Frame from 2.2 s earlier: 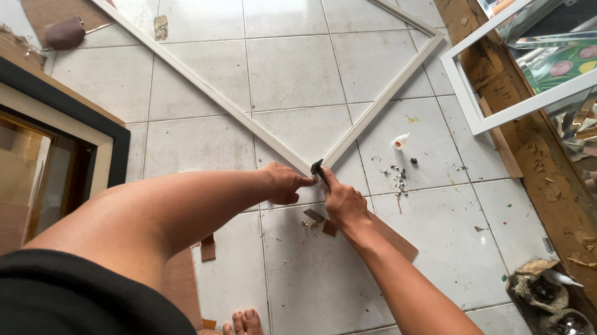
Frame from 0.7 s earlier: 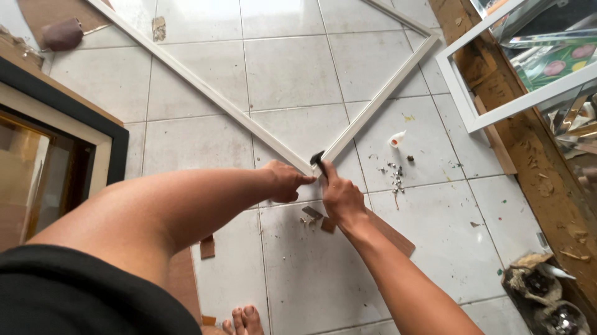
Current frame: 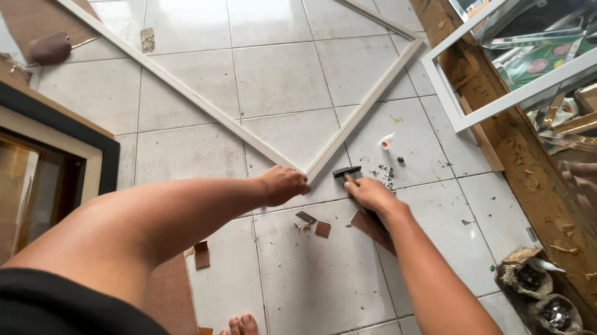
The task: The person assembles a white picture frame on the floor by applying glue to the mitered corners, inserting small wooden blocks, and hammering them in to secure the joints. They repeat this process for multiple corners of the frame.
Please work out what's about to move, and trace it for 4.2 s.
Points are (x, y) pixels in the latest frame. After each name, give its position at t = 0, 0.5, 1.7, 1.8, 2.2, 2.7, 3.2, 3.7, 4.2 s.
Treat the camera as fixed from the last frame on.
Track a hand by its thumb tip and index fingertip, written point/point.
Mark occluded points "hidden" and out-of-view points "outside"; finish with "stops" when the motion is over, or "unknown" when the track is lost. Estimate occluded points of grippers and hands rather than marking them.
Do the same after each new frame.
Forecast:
hammer with wooden handle: (362, 200) (366, 205) (366, 205) (366, 205) (366, 205) (366, 205) (365, 208) (332, 188) (327, 179)
left hand: (294, 190)/(299, 196) (305, 192)/(309, 197) (269, 196)/(271, 197) (270, 196)/(273, 198) (274, 196)/(275, 198) (276, 201)/(278, 202) (287, 202)/(305, 185) (295, 201)/(307, 190) (289, 209)/(305, 192)
right hand: (345, 184)/(353, 190) (385, 165)/(379, 159) (313, 177)/(313, 177) (309, 177)/(308, 175) (311, 180)/(311, 175) (310, 180)/(309, 175) (354, 192)/(365, 184) (325, 183)/(321, 167) (320, 177)/(319, 162)

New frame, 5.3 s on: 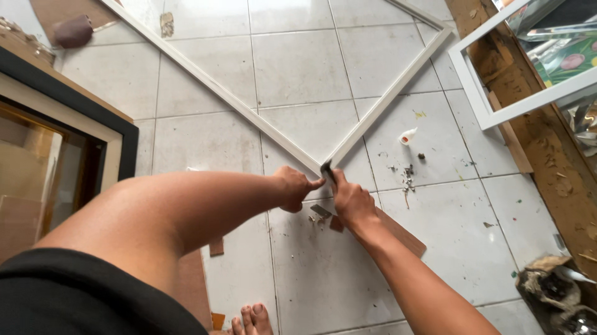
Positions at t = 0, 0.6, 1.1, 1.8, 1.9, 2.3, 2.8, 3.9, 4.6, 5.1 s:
hammer with wooden handle: (336, 189) (386, 204) stops
small metal cutter blade: (320, 210) (320, 210) (320, 210) (300, 174) (293, 172) (289, 176) hidden (292, 177) (296, 173) (290, 175)
small brown plywood piece: (337, 224) (336, 222) (295, 192) (289, 184) (288, 183) hidden hidden (282, 184) (287, 184) (287, 184)
left hand: (299, 207)/(318, 184) (290, 197)/(288, 193) (275, 185)/(273, 184) (282, 186)/(280, 187) (282, 184)/(280, 186) (280, 183)/(279, 187) (281, 186)/(279, 189) (280, 181)/(278, 178) (281, 187)/(279, 189) (281, 188)/(280, 191)
right hand: (330, 182)/(329, 177) (336, 226)/(341, 215) (305, 194)/(304, 185) (297, 174)/(302, 179) (293, 175)/(299, 177) (287, 176)/(294, 177) (288, 183)/(292, 189) (290, 182)/(295, 187) (293, 178)/(299, 181) (288, 178)/(293, 181)

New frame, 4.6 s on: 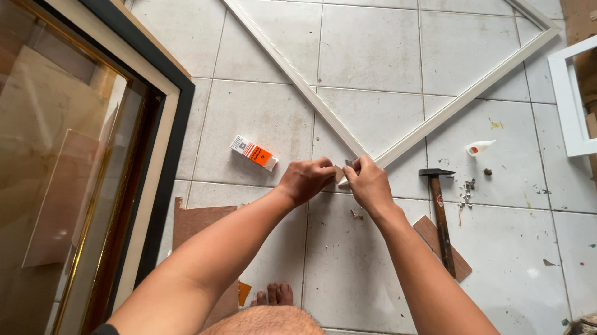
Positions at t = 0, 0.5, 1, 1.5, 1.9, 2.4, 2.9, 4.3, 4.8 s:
small brown plywood piece: (338, 173) (337, 172) (339, 171) (340, 170) (340, 168) (333, 166) hidden (332, 163) (330, 160)
left hand: (331, 175)/(329, 177) (331, 176)/(329, 179) (330, 173)/(329, 177) (333, 172)/(329, 174) (333, 169)/(336, 165) (324, 169)/(331, 159) (331, 166)/(329, 169) (319, 169)/(326, 162) (327, 165)/(325, 167)
right hand: (347, 168)/(352, 172) (342, 167)/(345, 171) (338, 166)/(344, 171) (343, 194)/(347, 199) (362, 198)/(365, 205) (348, 174)/(352, 180) (341, 158)/(343, 163) (346, 162)/(346, 166) (336, 155)/(339, 161)

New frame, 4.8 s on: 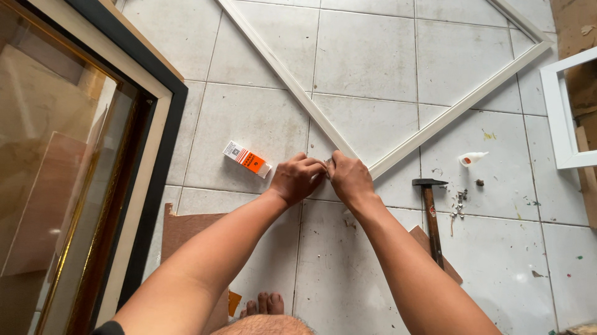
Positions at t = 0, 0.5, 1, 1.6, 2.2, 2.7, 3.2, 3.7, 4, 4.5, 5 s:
small metal cutter blade: hidden hidden hidden hidden (343, 219) (343, 219) (343, 219) (343, 219) (339, 213) (338, 171) (339, 177)
small brown plywood piece: (326, 167) hidden hidden hidden (333, 169) (339, 169) (335, 174) (335, 178) (327, 179) (326, 173) (322, 179)
left hand: (323, 172)/(321, 175) (321, 173)/(320, 174) (322, 172)/(320, 174) (324, 172)/(320, 173) (330, 162)/(329, 166) (334, 172)/(335, 170) (333, 171)/(334, 174) (336, 185)/(335, 183) (327, 185)/(325, 183) (329, 176)/(325, 176) (319, 178)/(320, 186)
right hand: (332, 163)/(335, 169) (328, 164)/(333, 168) (331, 162)/(334, 168) (328, 172)/(329, 177) (342, 187)/(350, 172) (342, 172)/(346, 168) (352, 193)/(355, 191) (345, 181)/(345, 185) (342, 222)/(348, 213) (328, 176)/(336, 181) (337, 182)/(336, 180)

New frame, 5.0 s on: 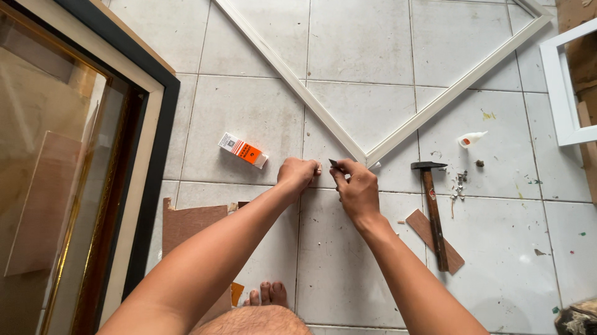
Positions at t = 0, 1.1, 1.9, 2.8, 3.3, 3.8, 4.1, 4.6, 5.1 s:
small metal cutter blade: (335, 165) (324, 168) (323, 168) (324, 167) (320, 167) (320, 165) (319, 164) (319, 165) (324, 159)

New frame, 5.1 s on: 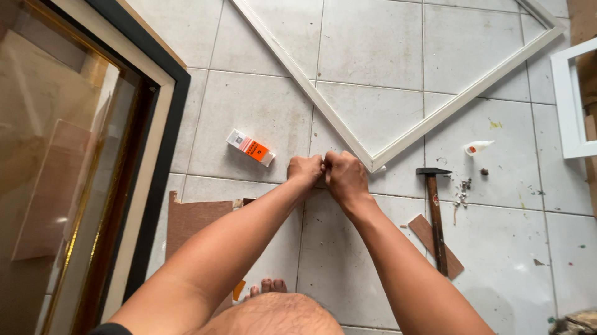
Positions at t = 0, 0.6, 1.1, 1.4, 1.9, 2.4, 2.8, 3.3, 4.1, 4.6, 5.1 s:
small metal cutter blade: (330, 160) (337, 153) (332, 165) (332, 166) (328, 168) (327, 166) (326, 165) hidden hidden (351, 193) hidden
small brown plywood piece: (325, 163) (331, 157) (323, 166) (324, 166) (323, 165) (322, 163) (322, 164) (325, 164) (341, 168) (377, 163) (390, 175)
left hand: (317, 165)/(321, 171) (334, 158)/(329, 169) (320, 165)/(324, 172) (319, 164)/(324, 171) (319, 165)/(325, 172) (317, 164)/(323, 170) (317, 164)/(322, 170) (319, 164)/(324, 172) (336, 163)/(335, 177) (375, 162)/(369, 173) (387, 174)/(380, 188)
right hand: (327, 166)/(329, 168) (337, 157)/(340, 159) (338, 167)/(336, 164) (340, 170)/(337, 167) (335, 172)/(334, 177) (332, 169)/(333, 176) (333, 167)/(332, 174) (335, 170)/(335, 175) (348, 171)/(345, 170) (377, 164)/(375, 162) (404, 159)/(390, 184)

